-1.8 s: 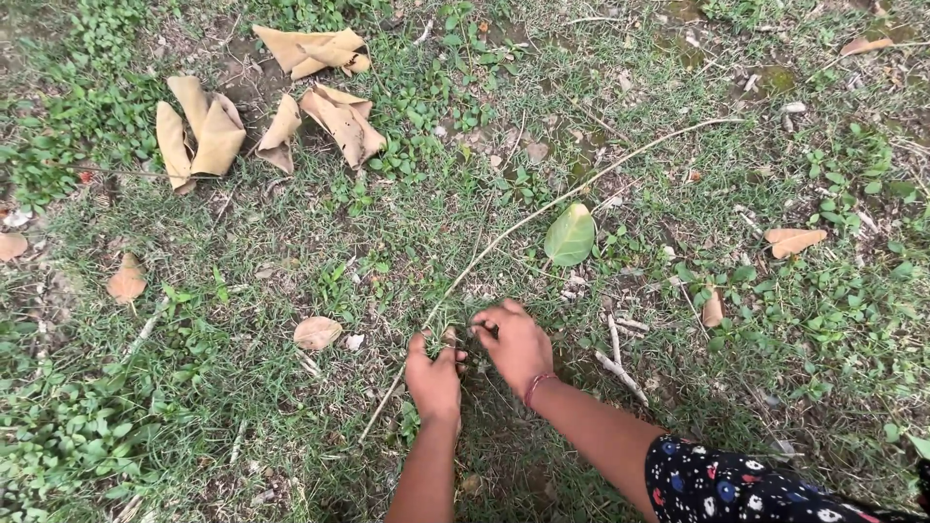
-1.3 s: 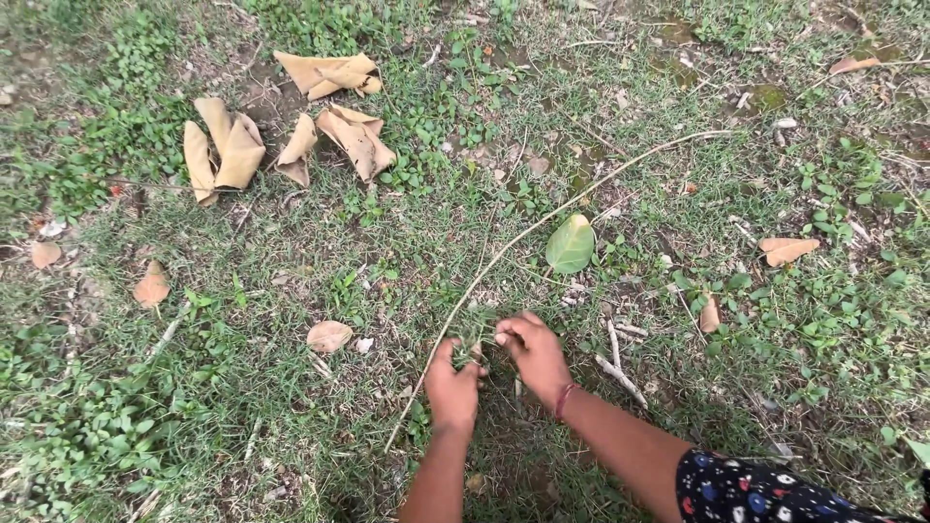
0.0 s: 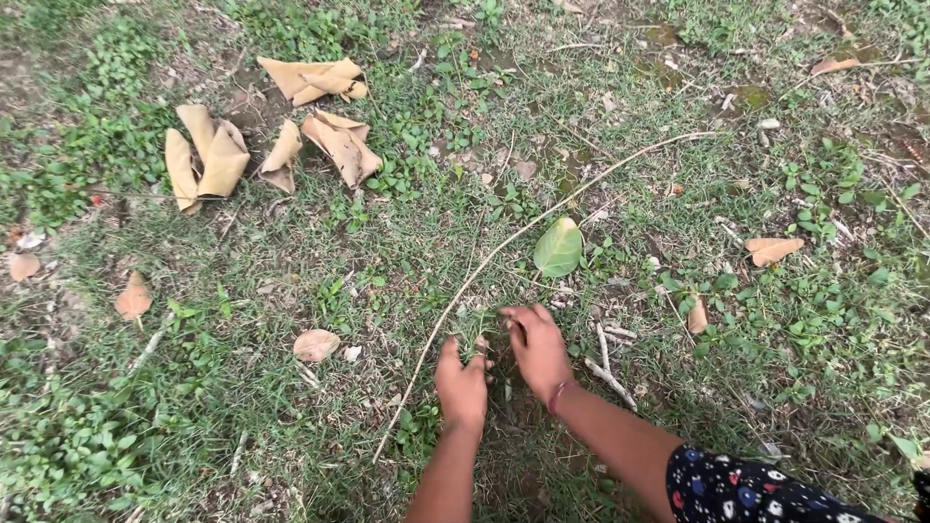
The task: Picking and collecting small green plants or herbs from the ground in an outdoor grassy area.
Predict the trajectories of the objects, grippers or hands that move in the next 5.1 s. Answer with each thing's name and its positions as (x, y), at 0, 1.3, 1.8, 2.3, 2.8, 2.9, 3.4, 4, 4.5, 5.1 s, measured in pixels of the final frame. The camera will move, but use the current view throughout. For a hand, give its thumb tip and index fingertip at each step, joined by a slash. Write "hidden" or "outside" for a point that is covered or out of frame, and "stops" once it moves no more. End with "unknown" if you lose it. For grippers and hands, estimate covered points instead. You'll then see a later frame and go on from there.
bunch of plucked green grass: (472, 331) (479, 331) (485, 338) (497, 340) (484, 346) (486, 342) (465, 356) (341, 455) (331, 444) hidden
left hand: (478, 358)/(453, 333) (481, 359)/(459, 332) (491, 362)/(475, 344) (501, 353)/(476, 347) (487, 359)/(467, 353) (492, 355)/(474, 348) (478, 366)/(468, 365) (351, 456)/(307, 461) (357, 443)/(290, 434) (467, 372)/(455, 347)
right hand: (512, 324)/(506, 310) (515, 319)/(515, 316) (536, 336)/(541, 333) (516, 362)/(511, 362) (503, 371)/(499, 358) (509, 370)/(506, 360) (485, 384)/(470, 380) (360, 438)/(343, 437) (373, 432)/(362, 424) (486, 351)/(479, 346)

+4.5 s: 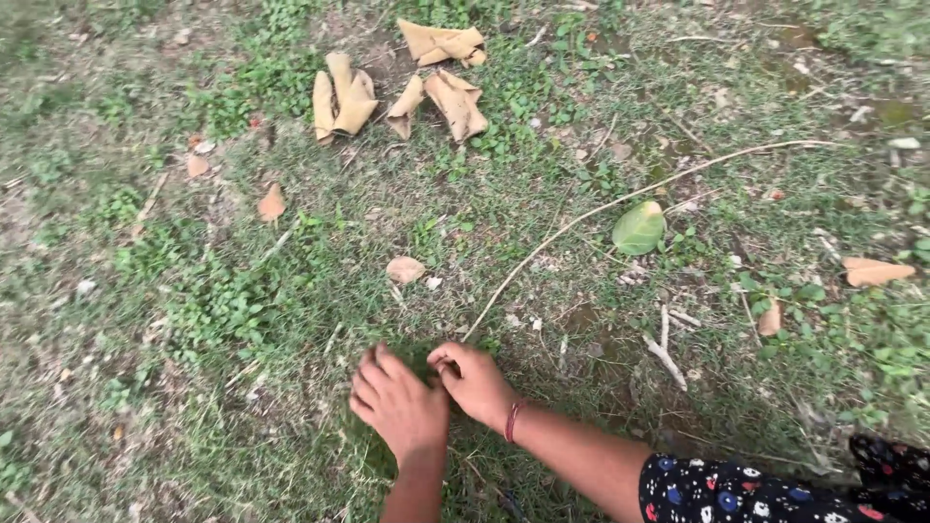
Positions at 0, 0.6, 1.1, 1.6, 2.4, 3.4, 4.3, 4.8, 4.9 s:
left hand: (428, 370)/(379, 345) (533, 338)/(527, 314) (516, 323)/(504, 294) (556, 329)/(560, 299) (572, 336)/(581, 316) (573, 313)/(573, 303) (554, 314)/(552, 312) (555, 302)/(551, 303) (555, 301)/(552, 300)
right hand: (442, 367)/(434, 359) (555, 325)/(549, 320) (593, 306)/(586, 297) (599, 293)/(606, 280) (606, 295)/(606, 295) (598, 293)/(599, 293) (581, 283)/(581, 264) (568, 277)/(573, 254) (571, 274)/(566, 257)

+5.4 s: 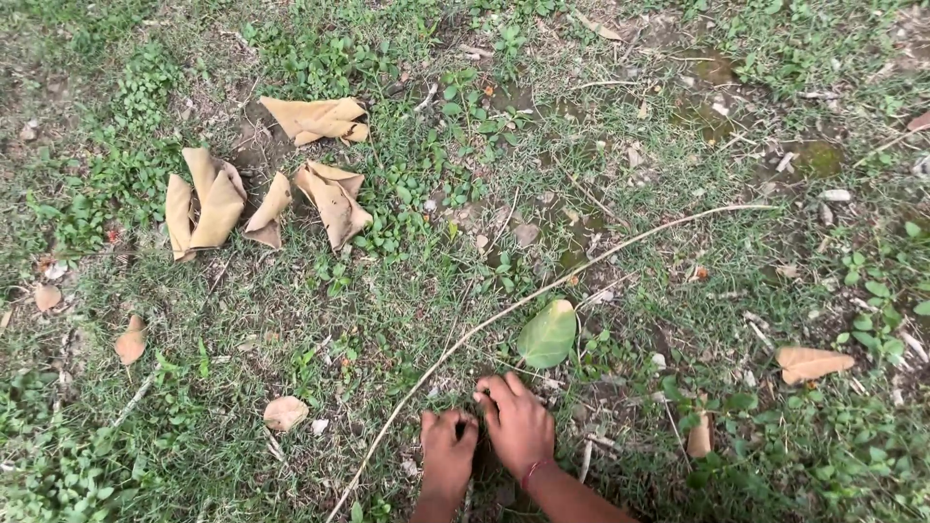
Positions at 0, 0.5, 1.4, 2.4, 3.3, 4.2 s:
bunch of thin green grass sprigs: (461, 427) (467, 426) (483, 421) (470, 426) (461, 417) (439, 418)
left hand: (472, 426)/(469, 426) (477, 427)/(472, 417) (483, 425)/(476, 421) (465, 421)/(471, 425) (455, 410)/(465, 421) (440, 418)/(440, 419)
right hand: (481, 397)/(485, 389) (490, 384)/(498, 383) (505, 407)/(500, 403) (522, 395)/(518, 391) (478, 423)/(476, 415) (477, 414)/(481, 405)

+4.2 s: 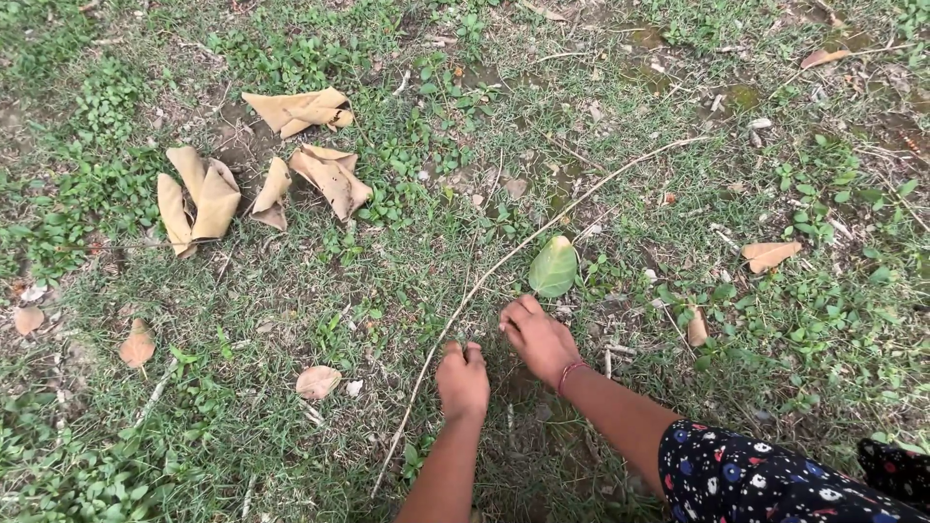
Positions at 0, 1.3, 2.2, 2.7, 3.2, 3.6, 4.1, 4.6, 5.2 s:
bunch of thin green grass sprigs: (469, 347) (464, 339) (471, 353) (469, 349) (478, 349) (471, 346) (450, 347) (490, 358) (549, 355)
left hand: (471, 345)/(469, 350) (467, 333)/(466, 342) (474, 349)/(474, 358) (474, 347)/(475, 357) (482, 348)/(483, 354) (473, 344)/(466, 348) (444, 351)/(449, 349) (495, 363)/(495, 364) (559, 367)/(548, 350)
right hand: (506, 328)/(507, 321) (503, 340)/(497, 331) (492, 327)/(483, 305) (498, 331)/(493, 327) (507, 336)/(497, 329) (487, 369)/(482, 352) (495, 360)/(491, 354) (497, 347)/(493, 347) (562, 350)/(564, 351)

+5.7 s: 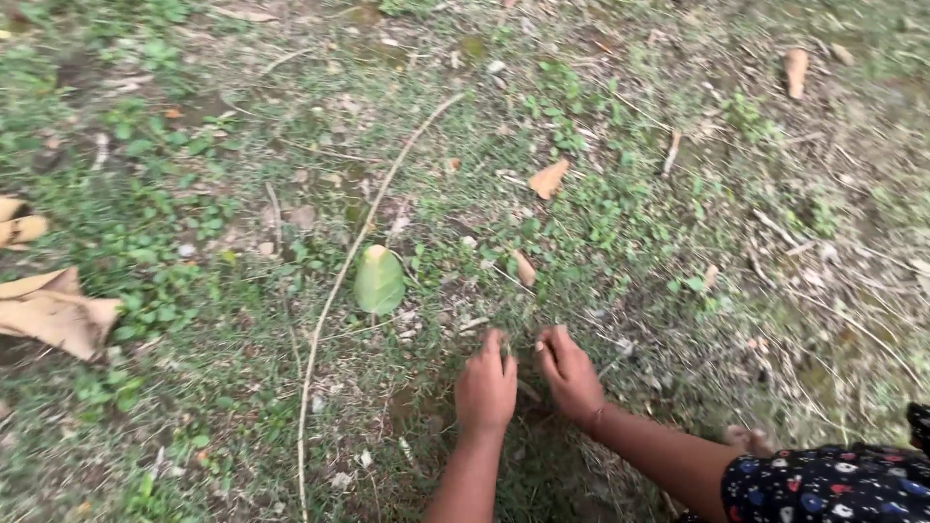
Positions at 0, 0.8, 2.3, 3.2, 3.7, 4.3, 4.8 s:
bunch of thin green grass sprigs: (504, 343) (541, 339) (548, 328) (561, 325) (551, 341) (568, 331) (547, 327)
left hand: (512, 356)/(500, 338) (544, 360)/(537, 343) (553, 347)/(541, 326) (565, 344)/(551, 329) (555, 352)/(551, 345) (576, 355)/(564, 334) (553, 338)/(539, 334)
right hand: (541, 345)/(544, 340) (582, 355)/(575, 339) (573, 329)/(562, 323) (571, 345)/(566, 339) (574, 333)/(572, 327) (583, 327)/(571, 313) (573, 327)/(567, 324)

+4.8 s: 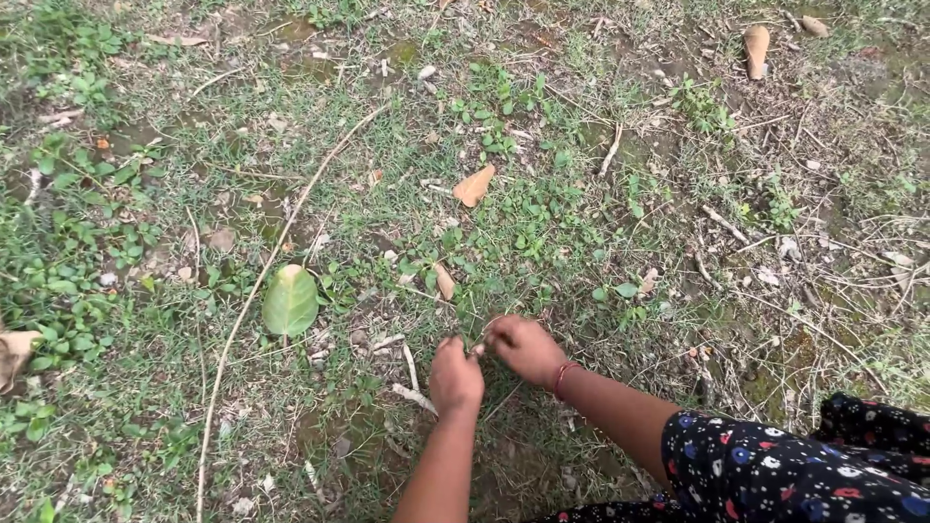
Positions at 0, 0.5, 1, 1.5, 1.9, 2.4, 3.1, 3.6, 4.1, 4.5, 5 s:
bunch of thin green grass sprigs: (471, 338) (456, 338) (457, 343) (455, 347) (456, 342) (464, 336) (463, 338) (452, 349) (460, 363) (455, 365) (466, 379)
left hand: (475, 350)/(463, 346) (455, 352)/(435, 333) (462, 349)/(440, 343) (463, 362)/(446, 345) (462, 357)/(446, 346) (473, 343)/(454, 341) (471, 342)/(458, 344) (459, 357)/(452, 358) (470, 367)/(457, 359) (464, 375)/(463, 372) (475, 381)/(471, 376)
right hand: (493, 340)/(490, 336) (496, 341)/(489, 340) (491, 354)/(482, 336) (488, 344)/(492, 340) (490, 349)/(497, 345) (493, 349)/(488, 351) (493, 349)/(487, 349) (489, 353)/(480, 337) stops

